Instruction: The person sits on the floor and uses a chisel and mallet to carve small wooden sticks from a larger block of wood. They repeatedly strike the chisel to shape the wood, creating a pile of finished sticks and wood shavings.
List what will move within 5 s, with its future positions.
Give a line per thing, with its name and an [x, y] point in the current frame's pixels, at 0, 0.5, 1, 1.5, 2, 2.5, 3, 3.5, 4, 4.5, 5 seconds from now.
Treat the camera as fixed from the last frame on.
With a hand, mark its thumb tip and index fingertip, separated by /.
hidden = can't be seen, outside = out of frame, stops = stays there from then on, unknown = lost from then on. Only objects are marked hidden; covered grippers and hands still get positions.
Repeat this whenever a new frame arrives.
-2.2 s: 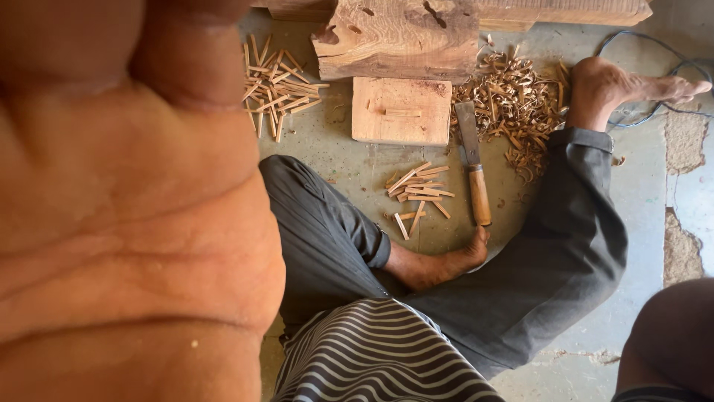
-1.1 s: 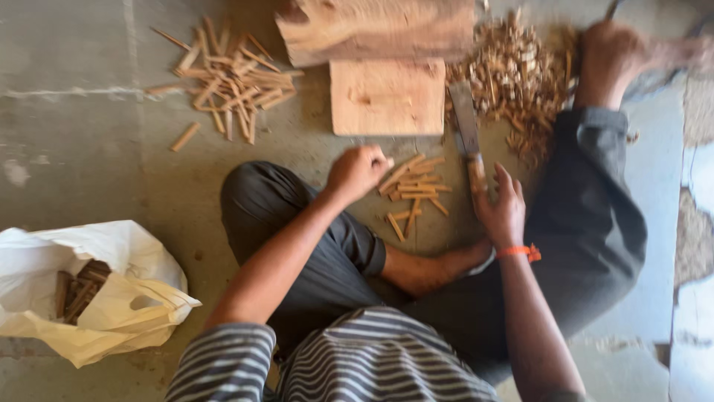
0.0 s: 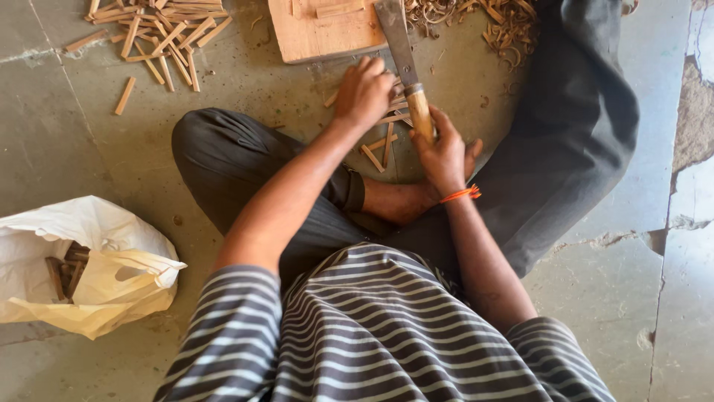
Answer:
chisel with wooden handle: [412, 85] [431, 83] [410, 73] [385, 48] outside outside outside outside [366, 5] [348, 7] [329, 13]
small wooden stick: [370, 78] [392, 74] [342, 23] outside outside outside outside outside outside outside outside
left hand: [390, 84]/[383, 88] [386, 91]/[377, 89] [348, 53]/[350, 54] [333, 1]/outside [348, 19]/outside [339, 12]/[342, 3] [343, 9]/[347, 1] [348, 21]/outside [343, 23]/[354, 6] [349, 22]/outside [343, 13]/[351, 11]
right hand: [414, 131]/[431, 104] [451, 121]/[446, 110] [435, 123]/[431, 112] [407, 135]/[419, 108] [390, 120]/[404, 92] [386, 109]/[395, 87] [376, 85]/[383, 60] [394, 84]/[391, 70] [411, 112]/[419, 92] [400, 119]/[412, 97] [387, 127]/[398, 106]

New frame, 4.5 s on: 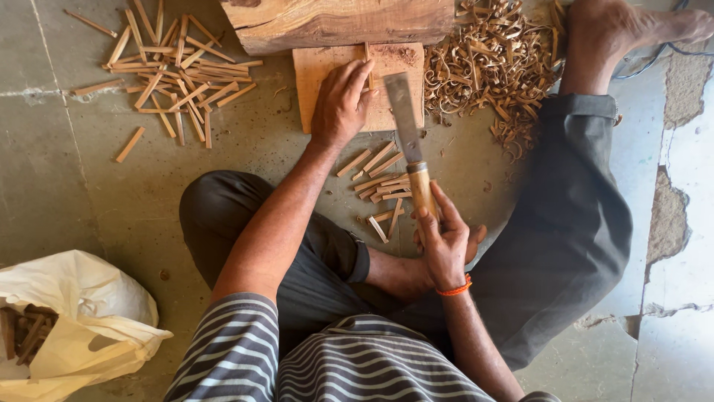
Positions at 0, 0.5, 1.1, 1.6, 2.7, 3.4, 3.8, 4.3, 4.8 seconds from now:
chisel with wooden handle: [415, 162] [403, 170] [399, 159] [429, 149] [417, 167] [403, 172] [405, 170] [397, 130] [398, 126]
small wooden stick: [368, 65] [372, 64] [369, 61] [374, 64] [377, 59] [377, 64] [376, 62] stops
left hand: [374, 91]/[370, 57] [370, 83]/[379, 85] [375, 88]/[382, 86] [381, 93]/[377, 80] [383, 90]/[384, 52] [372, 90]/[380, 73] [371, 89]/[377, 76] [375, 86]/[384, 86] [379, 83]/[386, 65]
right hand: [422, 211]/[433, 185] [408, 218]/[418, 193] [404, 194]/[415, 169] [434, 195]/[435, 171] [424, 216]/[435, 189] [405, 217]/[417, 192] [409, 215]/[421, 190] [398, 171]/[409, 148] [407, 167]/[415, 144]

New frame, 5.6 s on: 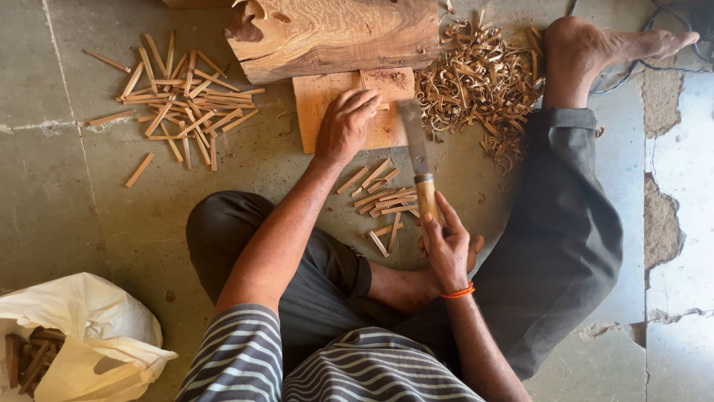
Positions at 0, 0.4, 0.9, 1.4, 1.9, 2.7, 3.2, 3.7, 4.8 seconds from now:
chisel with wooden handle: [423, 175] [405, 176] [383, 161] [379, 143] [440, 182] [426, 173] [398, 169] [390, 149] [410, 187]
left hand: [372, 108]/[377, 93] [364, 110]/[361, 86] [361, 104]/[370, 103] [363, 107]/[371, 104] [350, 80]/[347, 78] [373, 112]/[371, 97] [371, 108]/[378, 95] [371, 109]/[377, 93] [445, 68]/[454, 67]
right hand: [429, 217]/[437, 193] [416, 223]/[425, 198] [388, 204]/[398, 180] [382, 183]/[394, 158] [440, 221]/[450, 200] [425, 220]/[438, 195] [401, 212]/[412, 188] [391, 183]/[403, 159] [413, 227]/[420, 204]

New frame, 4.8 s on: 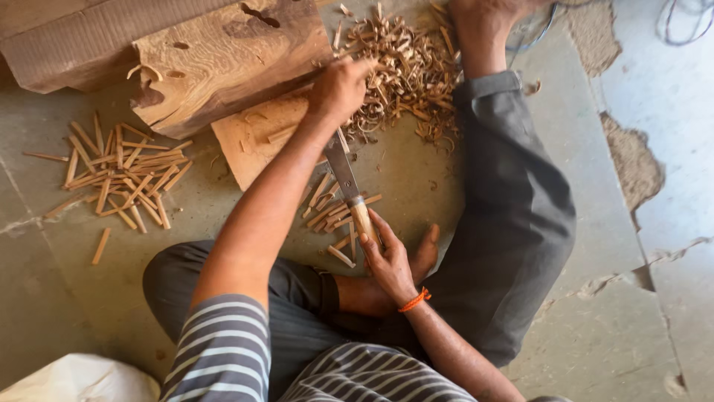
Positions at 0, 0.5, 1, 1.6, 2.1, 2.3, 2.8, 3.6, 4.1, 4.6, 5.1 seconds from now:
chisel with wooden handle: [353, 198] [355, 202] [345, 201] [347, 197] [336, 199] [332, 200] [308, 173] [331, 178] [320, 189] [303, 169] [331, 182]
small wooden stick: hidden [358, 94] [274, 122] [280, 110] [282, 115] [283, 116] [273, 113] [274, 119] [281, 115] [272, 115] [258, 122]
left hand: [360, 74]/[370, 70] [349, 62]/[345, 73] [276, 135]/[277, 131] [301, 142]/[291, 124] [298, 139]/[291, 122] [295, 140]/[293, 125] [292, 141]/[293, 135] [298, 141]/[290, 131] [294, 136]/[287, 127] [289, 137]/[287, 132] [261, 126]/[254, 123]
right hand: [362, 237]/[369, 212] [362, 240]/[368, 214] [354, 239]/[361, 213] [359, 242]/[366, 213] [350, 240]/[357, 212] [349, 242]/[356, 215] [322, 217]/[329, 189] [342, 216]/[348, 191] [336, 230]/[342, 204] [320, 212]/[326, 186] [345, 225]/[349, 198]

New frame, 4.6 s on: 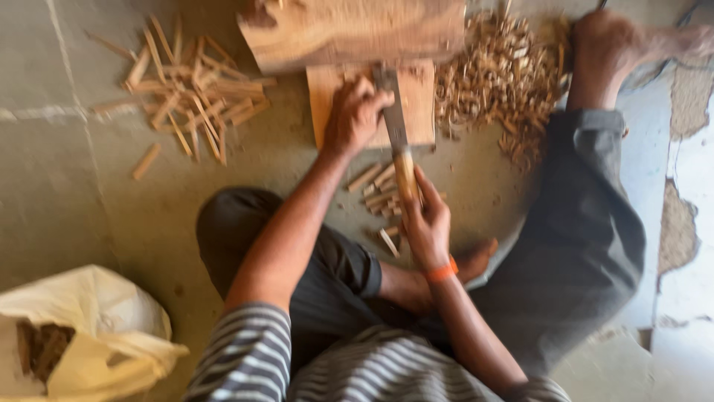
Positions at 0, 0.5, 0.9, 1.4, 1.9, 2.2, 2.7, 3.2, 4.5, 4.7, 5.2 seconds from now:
chisel with wooden handle: [400, 148] [427, 171] [428, 199] [439, 203] [434, 200] [445, 204] [429, 200] [435, 186] [424, 199] [424, 200] [430, 193]
small wooden stick: [364, 178] [364, 178] [364, 178] [364, 178] [364, 178] [364, 178] [364, 178] [364, 178] [359, 164] [360, 168] [381, 87]
left hand: [384, 107]/[388, 102] [373, 89]/[368, 83] [335, 91]/[319, 82] [533, 93]/[533, 77] [460, 47]/[459, 0] outside outside [350, 169]/[349, 168] [361, 181]/[360, 161] [362, 182]/[363, 167] [371, 86]/[374, 79]
right hand: [407, 198]/[415, 172] [430, 219]/[437, 192] [429, 240]/[436, 214] [438, 243]/[444, 217] [440, 241]/[444, 215] [448, 246]/[448, 222] [434, 242]/[435, 217] [451, 222]/[452, 201] [438, 235]/[435, 215] [438, 236]/[434, 216] [443, 232]/[440, 213]

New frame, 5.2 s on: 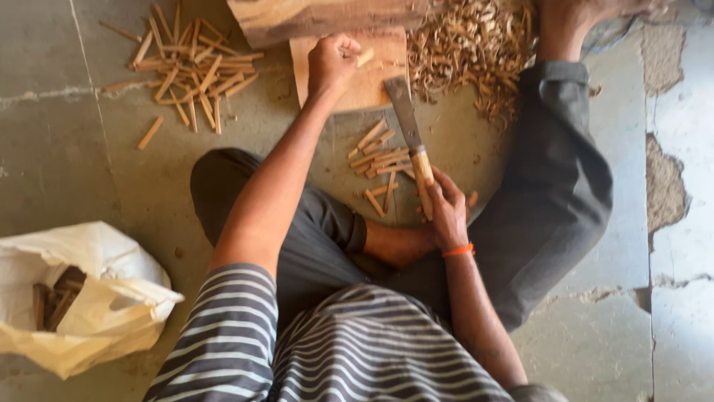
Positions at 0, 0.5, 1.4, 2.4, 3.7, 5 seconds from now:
chisel with wooden handle: [415, 147] [415, 143] [415, 144] [387, 136] [377, 101] [391, 139]
small wooden stick: [364, 57] [367, 47] [356, 43] [361, 51] [365, 42] [359, 52]
left hand: [353, 55]/[355, 48] [362, 56]/[360, 59] [367, 79]/[365, 55] [361, 78]/[371, 56] [365, 79]/[368, 51] [363, 78]/[363, 62]
right hand: [429, 182]/[427, 169] [432, 176]/[428, 164] [425, 184]/[432, 162] [388, 177]/[402, 152] [381, 139]/[391, 119] [401, 179]/[408, 160]

